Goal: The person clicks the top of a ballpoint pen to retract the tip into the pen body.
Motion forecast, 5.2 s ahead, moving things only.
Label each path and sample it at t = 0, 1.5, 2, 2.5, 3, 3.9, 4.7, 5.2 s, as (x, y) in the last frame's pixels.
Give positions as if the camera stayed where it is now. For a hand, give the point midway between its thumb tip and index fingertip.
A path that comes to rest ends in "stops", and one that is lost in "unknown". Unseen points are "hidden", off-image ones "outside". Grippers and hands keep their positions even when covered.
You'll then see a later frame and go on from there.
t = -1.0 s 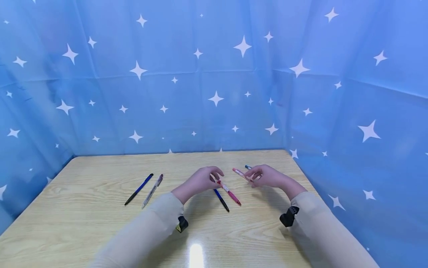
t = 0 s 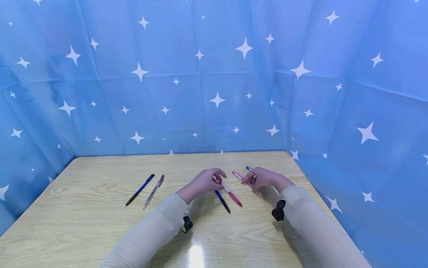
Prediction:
light pink retractable pen: (242, 179) (227, 177) (214, 173) (209, 170) (208, 173) (212, 176) (232, 173) (237, 179)
left hand: (230, 183) (218, 163) (216, 155) (214, 149) (214, 154) (218, 159) (225, 164) (227, 186)
right hand: (253, 187) (235, 184) (222, 182) (214, 180) (213, 184) (218, 187) (242, 185) (248, 188)

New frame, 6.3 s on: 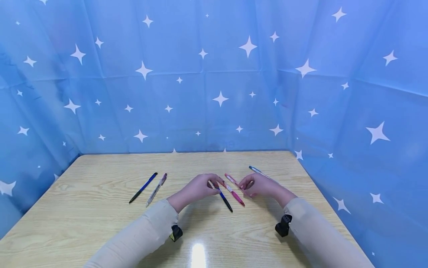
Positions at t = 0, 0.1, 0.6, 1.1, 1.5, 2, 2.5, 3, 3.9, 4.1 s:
clear pen with teal top: (258, 171) (258, 171) (258, 171) (258, 171) (266, 175) (266, 178) (260, 180) (242, 176) (217, 177) (216, 176)
left hand: (227, 189) (228, 188) (238, 186) (243, 187) (242, 187) (242, 188) (238, 184) (230, 173) (219, 156) (218, 156)
right hand: (247, 190) (249, 188) (264, 178) (271, 180) (270, 182) (271, 183) (265, 182) (249, 179) (228, 180) (224, 181)

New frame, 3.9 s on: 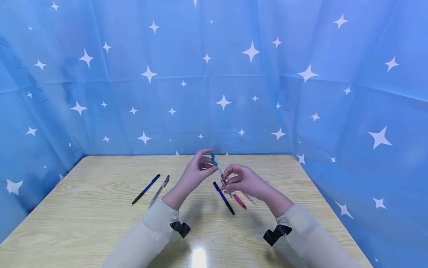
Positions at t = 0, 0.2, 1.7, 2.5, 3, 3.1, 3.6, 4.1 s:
clear pen with teal top: (221, 175) (219, 175) (215, 173) (217, 176) (226, 173) (230, 173) (249, 176) (258, 181)
left hand: (221, 159) (221, 158) (218, 158) (221, 160) (230, 160) (233, 159) (246, 161) (250, 175)
right hand: (230, 182) (226, 183) (221, 187) (223, 189) (233, 188) (236, 188) (258, 188) (266, 188)

